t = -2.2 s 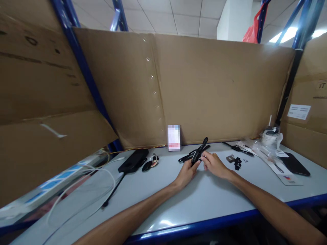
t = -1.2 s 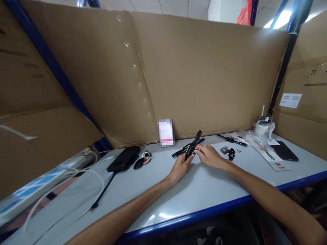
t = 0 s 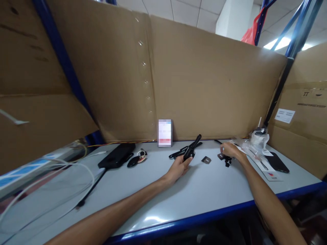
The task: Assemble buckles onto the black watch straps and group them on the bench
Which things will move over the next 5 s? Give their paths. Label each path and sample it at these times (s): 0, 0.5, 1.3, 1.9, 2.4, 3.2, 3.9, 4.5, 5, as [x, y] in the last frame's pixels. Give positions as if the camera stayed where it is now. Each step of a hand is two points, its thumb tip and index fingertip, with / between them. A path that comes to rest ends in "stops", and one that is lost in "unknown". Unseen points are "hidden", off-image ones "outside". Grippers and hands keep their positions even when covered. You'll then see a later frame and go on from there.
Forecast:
black watch strap: [191, 149] [190, 148] [191, 149] [191, 150] [191, 149] [191, 153] [191, 158] stops
small silver screw: hidden [212, 142] [199, 151] [196, 153] [195, 152] hidden hidden hidden hidden
right hand: [225, 153]/[222, 154] [214, 145]/[211, 144] [200, 153]/[199, 151] [196, 153]/[198, 150] [197, 154]/[197, 152] [200, 159]/[193, 160] [198, 159]/[191, 160] [195, 158]/[190, 158] [195, 158]/[192, 157]

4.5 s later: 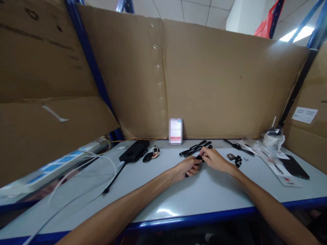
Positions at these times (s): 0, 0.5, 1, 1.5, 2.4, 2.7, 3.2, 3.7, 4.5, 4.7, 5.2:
right hand: [204, 156]/[200, 157] [204, 156]/[201, 156] [201, 157]/[205, 159] [203, 154]/[204, 157] [204, 154]/[209, 160] [201, 156]/[210, 163] [208, 160]/[205, 148] [205, 164]/[204, 156] stops

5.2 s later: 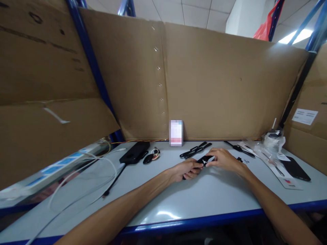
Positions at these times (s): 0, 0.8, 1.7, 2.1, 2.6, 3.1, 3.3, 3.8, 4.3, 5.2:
black watch strap: [203, 161] [203, 163] [203, 163] [203, 163] [204, 164] [203, 161] [203, 155] [203, 154] [195, 146] [200, 147]
left hand: [207, 165]/[199, 169] [208, 167]/[200, 170] [208, 167]/[200, 170] [207, 167]/[199, 169] [207, 166]/[200, 170] [207, 166]/[198, 167] [206, 163]/[201, 163] [206, 160]/[202, 163] [199, 150]/[200, 151] [201, 151]/[205, 155]
right hand: [207, 165]/[204, 157] [209, 161]/[202, 163] [208, 162]/[203, 165] [205, 162]/[203, 165] [208, 160]/[201, 163] [208, 158]/[205, 159] [213, 152]/[212, 156] [213, 151]/[216, 156] [196, 163]/[198, 164] [202, 156]/[206, 157]

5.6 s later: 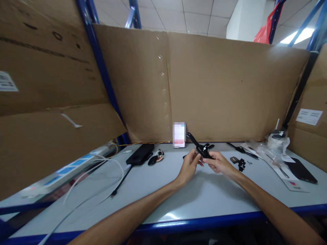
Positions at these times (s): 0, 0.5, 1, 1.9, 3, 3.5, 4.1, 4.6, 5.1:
left hand: [203, 153]/[201, 157] [204, 153]/[200, 158] [210, 156]/[210, 162] [206, 157]/[206, 165] [204, 155]/[200, 164] [205, 157]/[201, 167] stops
right hand: [202, 160]/[206, 162] [204, 160]/[207, 164] [200, 166]/[203, 161] [208, 151]/[210, 158] [207, 161]/[209, 157] [206, 163]/[209, 160] [206, 162]/[209, 159] [206, 162]/[209, 157] [207, 157]/[208, 157]

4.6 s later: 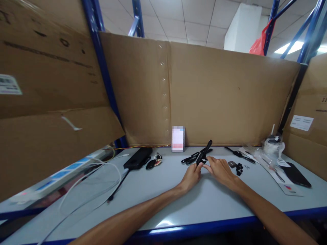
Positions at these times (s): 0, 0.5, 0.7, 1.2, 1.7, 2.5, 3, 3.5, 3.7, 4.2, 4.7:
black watch strap: [203, 154] [204, 155] [204, 156] [204, 155] [202, 154] [211, 161] [211, 167] [232, 146] [233, 149] [230, 153] [224, 150]
left hand: [205, 161]/[200, 170] [206, 163]/[202, 170] [205, 163]/[202, 171] [206, 163]/[204, 168] [206, 162]/[199, 169] [203, 169]/[202, 171] [196, 169]/[201, 166] [199, 165]/[203, 161] [200, 166]/[204, 167] [198, 167]/[203, 170] [200, 167]/[204, 172]
right hand: [204, 166]/[207, 161] [206, 161]/[207, 161] [206, 160]/[207, 162] [207, 157]/[206, 163] [238, 135]/[234, 144] [217, 147]/[219, 150] [217, 172]/[221, 173] [237, 149]/[238, 149] [239, 154]/[238, 152] [241, 157]/[239, 156] [244, 166]/[246, 165]

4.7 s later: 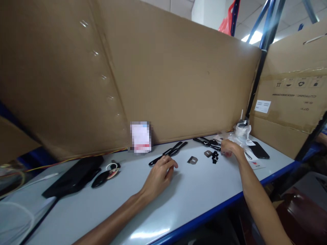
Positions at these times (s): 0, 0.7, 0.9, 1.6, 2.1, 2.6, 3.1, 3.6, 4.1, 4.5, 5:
black watch strap: [174, 152] [172, 153] [173, 158] [176, 162] [170, 153] [172, 155] [174, 155] stops
square metal buckle plate: [208, 154] [208, 154] [208, 154] [208, 154] [208, 154] [200, 158] [202, 152] [190, 153] [184, 153] [187, 151] [180, 161]
left hand: [172, 166]/[177, 169] [165, 161]/[168, 159] [168, 166]/[168, 166] [169, 168]/[168, 166] [171, 156]/[171, 160] [175, 160]/[175, 163] [177, 160]/[176, 164] [174, 156]/[178, 165] [173, 155]/[177, 165] [172, 155]/[176, 164] [181, 162]/[176, 168]
right hand: [219, 152]/[221, 152] [205, 150]/[204, 150] [204, 149]/[204, 150] [203, 151]/[203, 152] [201, 155]/[197, 152] [201, 162]/[199, 156] [199, 156]/[201, 154] [188, 150]/[194, 152] [184, 152]/[190, 153] [186, 154]/[188, 145] [178, 163]/[185, 154]

